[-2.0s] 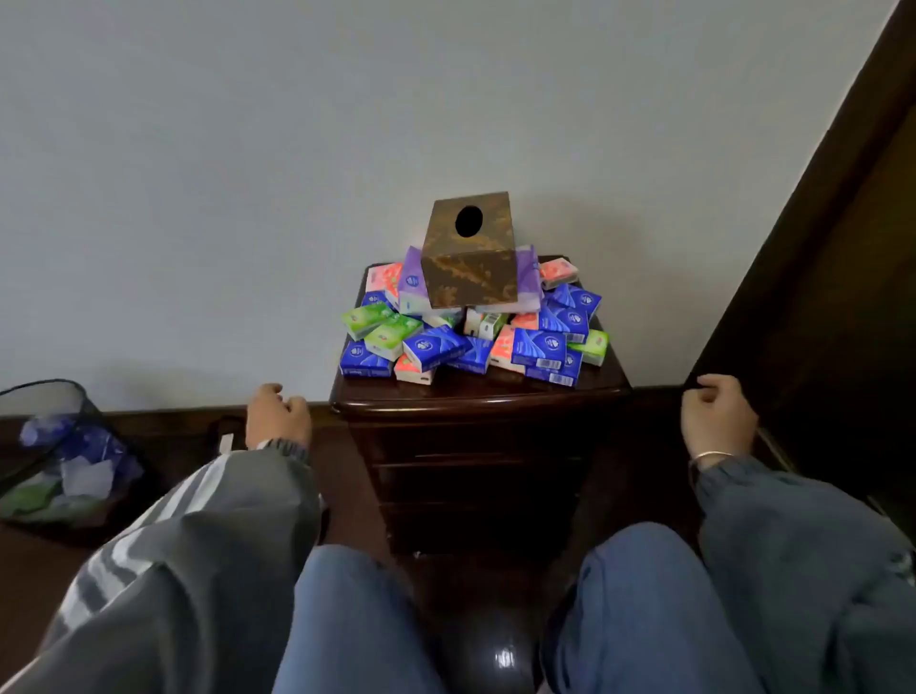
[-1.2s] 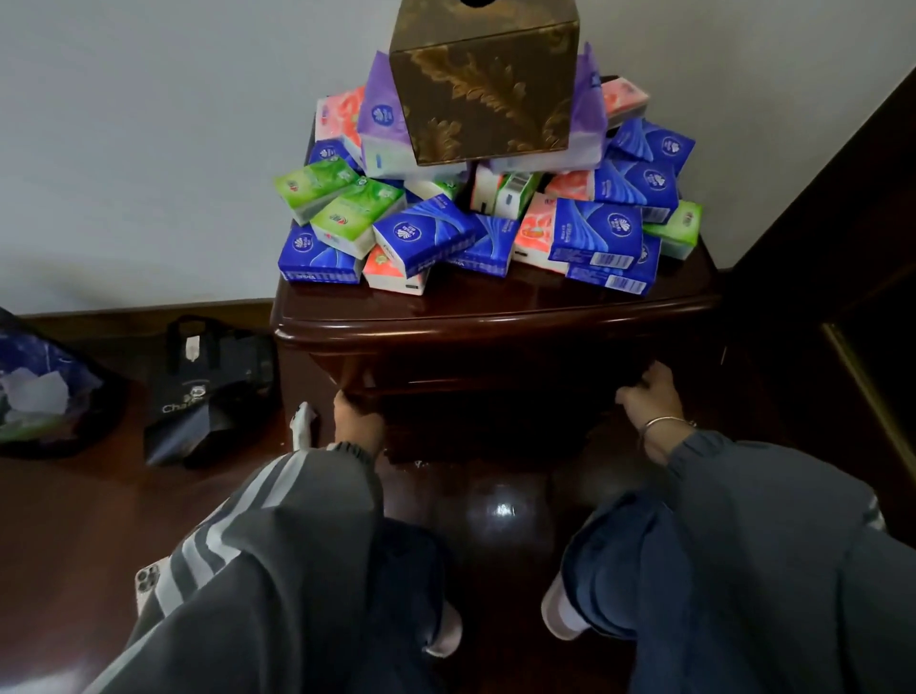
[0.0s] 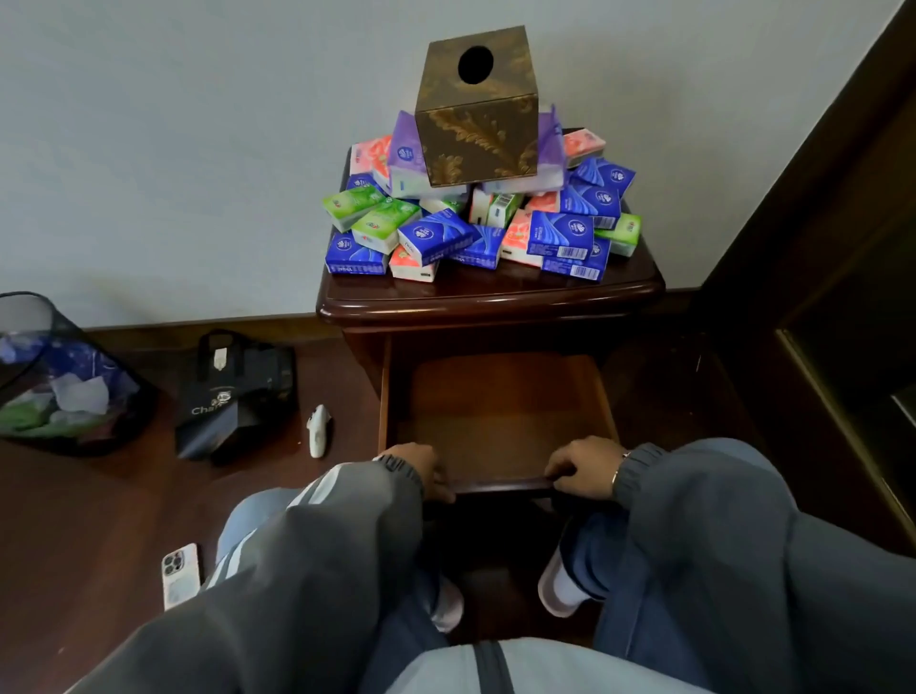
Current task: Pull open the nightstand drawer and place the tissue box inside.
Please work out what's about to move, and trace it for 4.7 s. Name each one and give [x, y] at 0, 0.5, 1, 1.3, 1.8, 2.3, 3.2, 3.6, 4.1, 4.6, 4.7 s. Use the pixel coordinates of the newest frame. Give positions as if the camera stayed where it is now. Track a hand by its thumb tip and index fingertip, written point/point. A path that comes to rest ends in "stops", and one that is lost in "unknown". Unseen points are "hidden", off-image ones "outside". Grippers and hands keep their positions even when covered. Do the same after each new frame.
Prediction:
wooden nightstand drawer: [498, 422] [497, 444] stops
brown and gold tissue box: [478, 107] [478, 107] [478, 107] [478, 107] [479, 107] [480, 91] [263, 195] [265, 341] [349, 477] [440, 456] [449, 449]
pair of blue tissue packs: [561, 235] [561, 235] [561, 235] [561, 235] [561, 235] [561, 235] [560, 232] [560, 232] [581, 230] [591, 222] [591, 221]
left hand: [452, 496]/[436, 484] [455, 532]/[435, 509] [413, 320]/[417, 335] [385, 124]/[383, 150] [475, 84]/[451, 138] [469, 72]/[459, 115] [191, 235]/[239, 263] [198, 383]/[252, 405] [315, 485]/[332, 488] [436, 430]/[423, 459] [447, 421]/[435, 448]
right hand: [554, 479]/[544, 471] [563, 519]/[549, 514] [534, 344]/[524, 337] [603, 150]/[608, 140] [558, 218]/[582, 190] [557, 221]/[583, 189] [557, 264]/[573, 183] [554, 265]/[561, 200] [576, 247]/[584, 222] [582, 243]/[604, 209] [583, 241]/[603, 209]

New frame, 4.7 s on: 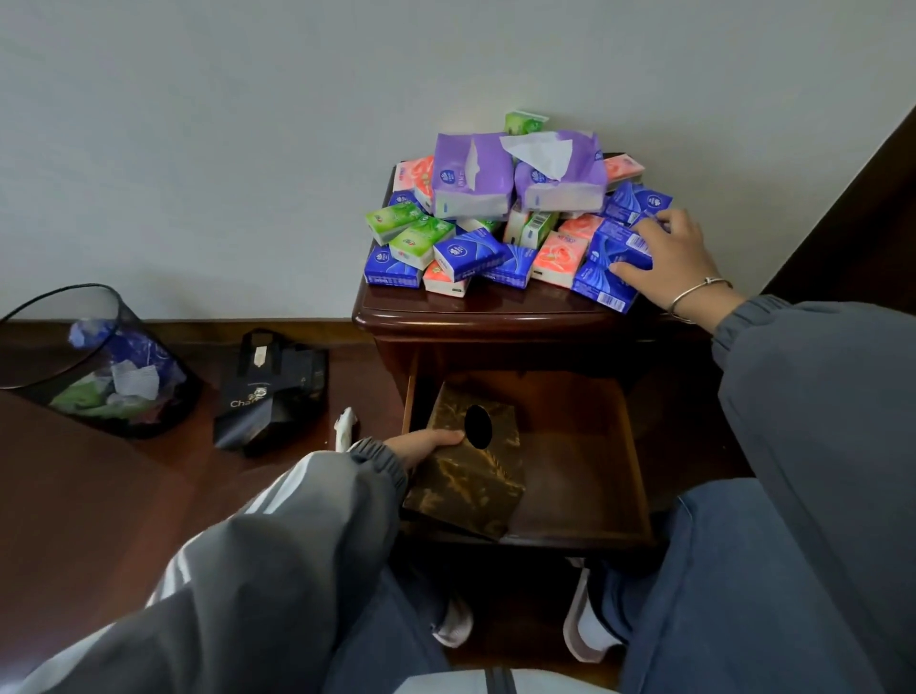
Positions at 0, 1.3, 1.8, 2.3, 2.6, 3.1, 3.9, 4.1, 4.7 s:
pair of blue tissue packs: [623, 246] [634, 242] [624, 222] [495, 251] [385, 251] [382, 262] [455, 335] [456, 394] [428, 432]
pair of blue tissue packs: [471, 253] [471, 253] [471, 253] [467, 254] [464, 254] [531, 208] [600, 280] [597, 331] [540, 470]
left hand: [468, 433]/[454, 458] [495, 441]/[503, 424] [594, 208]/[601, 228] [501, 223]/[516, 236] [394, 222]/[414, 236] [391, 231]/[403, 247] [474, 306]/[467, 316] [477, 372]/[466, 372] [441, 407]/[423, 417]
right hand: [614, 266]/[636, 235] [622, 261]/[659, 213] [613, 223]/[631, 207] [556, 255]/[556, 232] [474, 282]/[453, 224] [517, 238]/[535, 191] [582, 305]/[623, 266] [573, 347]/[609, 325] [526, 489]/[563, 458]

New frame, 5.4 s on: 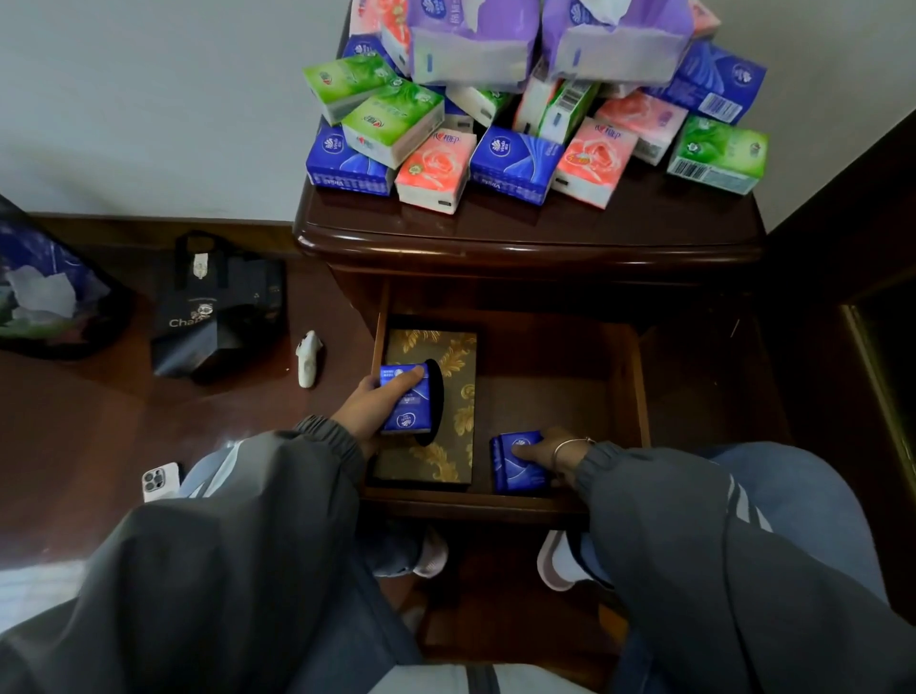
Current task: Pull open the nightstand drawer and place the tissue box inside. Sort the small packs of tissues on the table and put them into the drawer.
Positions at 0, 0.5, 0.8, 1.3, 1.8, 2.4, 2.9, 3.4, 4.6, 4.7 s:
pair of blue tissue packs: [406, 398] [413, 403] [461, 402] [547, 428] [536, 466] stops
pair of blue tissue packs: [518, 461] [493, 465] stops
green tissue pack: [719, 155] [719, 155] [719, 155] [719, 155] [719, 155] [719, 155] [719, 155] [719, 155] [737, 156] [718, 147]
left hand: [420, 373]/[401, 378] [429, 378]/[412, 380] [478, 381]/[468, 380] [470, 399]/[452, 354] [457, 413]/[445, 362] [455, 402]/[446, 357] [419, 221]/[421, 180] [534, 205]/[526, 140] [534, 200]/[498, 124] [548, 199]/[498, 149]
right hand: [508, 450]/[528, 448] [500, 433]/[513, 454] [487, 395]/[485, 391] [546, 436]/[560, 435] [538, 456]/[551, 425] [524, 445]/[525, 411] [712, 188]/[708, 169] [663, 176]/[700, 107] [717, 190]/[769, 143] [687, 183]/[750, 126]

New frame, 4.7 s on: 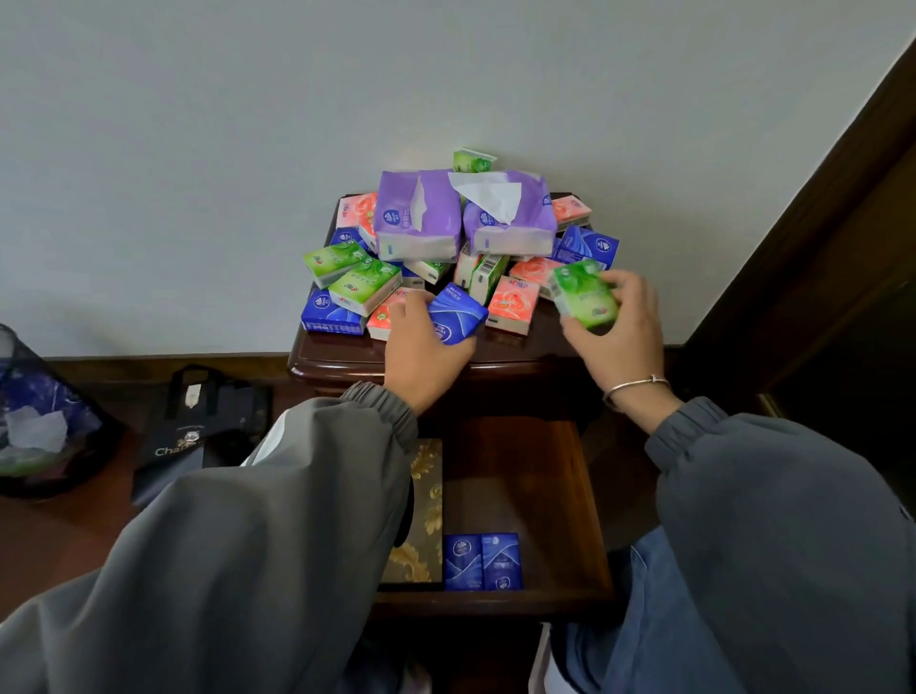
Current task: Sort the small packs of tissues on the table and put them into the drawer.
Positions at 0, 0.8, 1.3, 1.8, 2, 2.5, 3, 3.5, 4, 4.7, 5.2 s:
blue tissue pack: [455, 313] [367, 360] [240, 338] [227, 344] [219, 345] [202, 360] [355, 466] [375, 493] [390, 498] [439, 482] [456, 505]
green tissue pack: [584, 295] [369, 327] [249, 327] [233, 334] [223, 333] [212, 351] [379, 470] [407, 493] [421, 499] [465, 489] [476, 510]
pair of green tissue packs: [352, 275] [352, 275] [348, 281] [313, 249] [321, 265] [290, 215] [532, 516] [543, 559] stops
left hand: [475, 333]/[438, 303] [356, 304]/[383, 301] [243, 320]/[267, 319] [227, 325]/[248, 323] [217, 327]/[238, 324] [204, 344]/[228, 339] [377, 460]/[391, 467] [403, 482]/[410, 491] [419, 490]/[423, 498] [464, 479]/[463, 472] [481, 498]/[483, 480]
right hand: [567, 318]/[599, 282] [360, 338]/[367, 298] [377, 310]/[340, 272] [305, 270]/[303, 227] [329, 295]/[321, 249] [286, 249]/[291, 196] [513, 519]/[529, 502] [517, 556]/[547, 539] [533, 539]/[541, 533] [475, 485]/[473, 459] [483, 507]/[477, 486]

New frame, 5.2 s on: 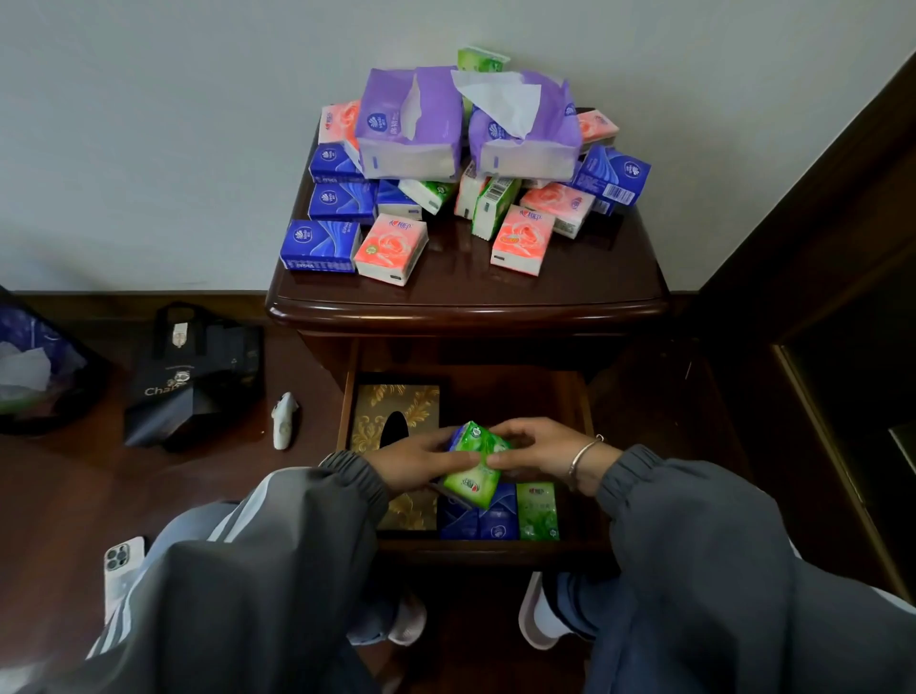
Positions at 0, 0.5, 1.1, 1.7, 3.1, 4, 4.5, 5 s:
blue tissue pack: [454, 455] [454, 418] [483, 340] [480, 322] [546, 271] [534, 436] [507, 434] [485, 440]
green tissue pack: [475, 464] [480, 422] [516, 342] [517, 319] [589, 243] [564, 425] [535, 428] [493, 403]
pair of blue tissue packs: [321, 245] [321, 245] [327, 248] [348, 195] [486, 431] [465, 473] [457, 458] [457, 458]
left hand: [480, 451]/[483, 432] [461, 412]/[462, 395] [322, 271]/[307, 210] [348, 231]/[346, 181] [496, 448]/[466, 404] [482, 454]/[475, 435] [513, 397]/[513, 404] [498, 404]/[491, 395]
right hand: [483, 460]/[476, 437] [486, 423]/[482, 398] [532, 342]/[516, 317] [533, 322]/[513, 300] [593, 240]/[590, 243] [567, 419]/[565, 405] [536, 422]/[533, 407] [535, 341]/[533, 331]

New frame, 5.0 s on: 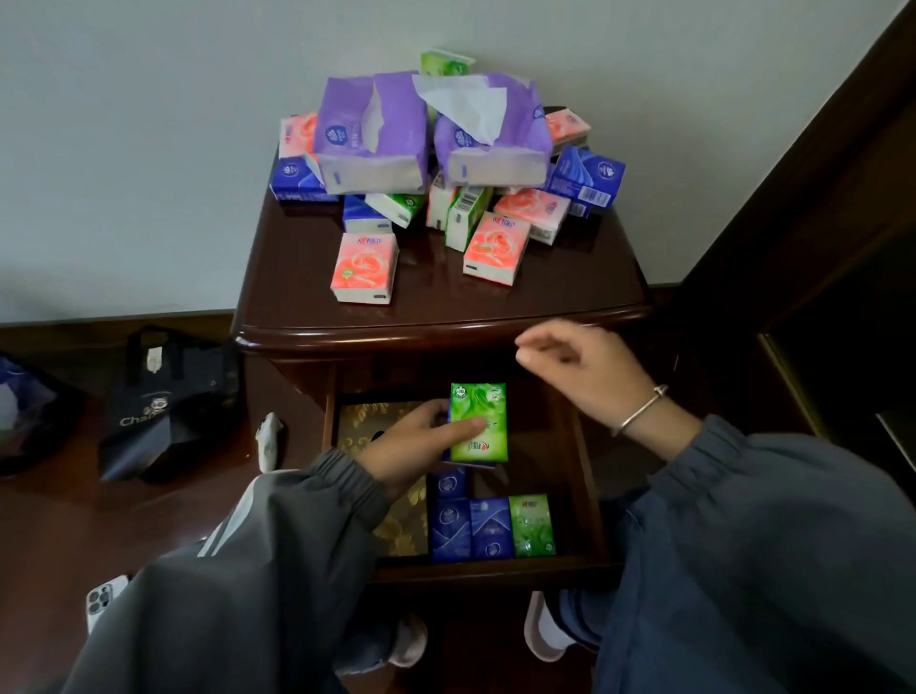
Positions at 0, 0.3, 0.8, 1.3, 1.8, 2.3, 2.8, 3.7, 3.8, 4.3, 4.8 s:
blue tissue pack: [472, 461] [394, 407] [391, 420] [389, 433] [450, 478] [438, 447] [395, 442] [419, 453] [432, 450] [553, 329] [592, 198]
green tissue pack: [478, 422] [422, 397] [379, 401] [412, 432] [448, 440] [452, 450] [478, 472] [483, 479] stops
green tissue pack: [467, 216] [467, 216] [458, 238] [470, 326] [478, 437] [485, 447] [497, 458] [484, 468] stops
left hand: [483, 423]/[476, 411] [427, 400]/[430, 384] [388, 404]/[396, 390] [426, 428]/[420, 405] [448, 418]/[479, 434] [476, 431]/[453, 430] [395, 422]/[394, 420] [417, 434]/[418, 431] [429, 429]/[431, 426] [393, 317]/[388, 307] [381, 254]/[344, 247]
right hand: [517, 356]/[514, 346] [457, 208]/[444, 191] [458, 211]/[451, 217] [489, 308]/[458, 280] [487, 410]/[473, 403] [473, 436]/[459, 435] [478, 456]/[490, 445] [475, 438]/[487, 414] [469, 430]/[468, 418] [558, 317]/[556, 311] [576, 185]/[586, 182]

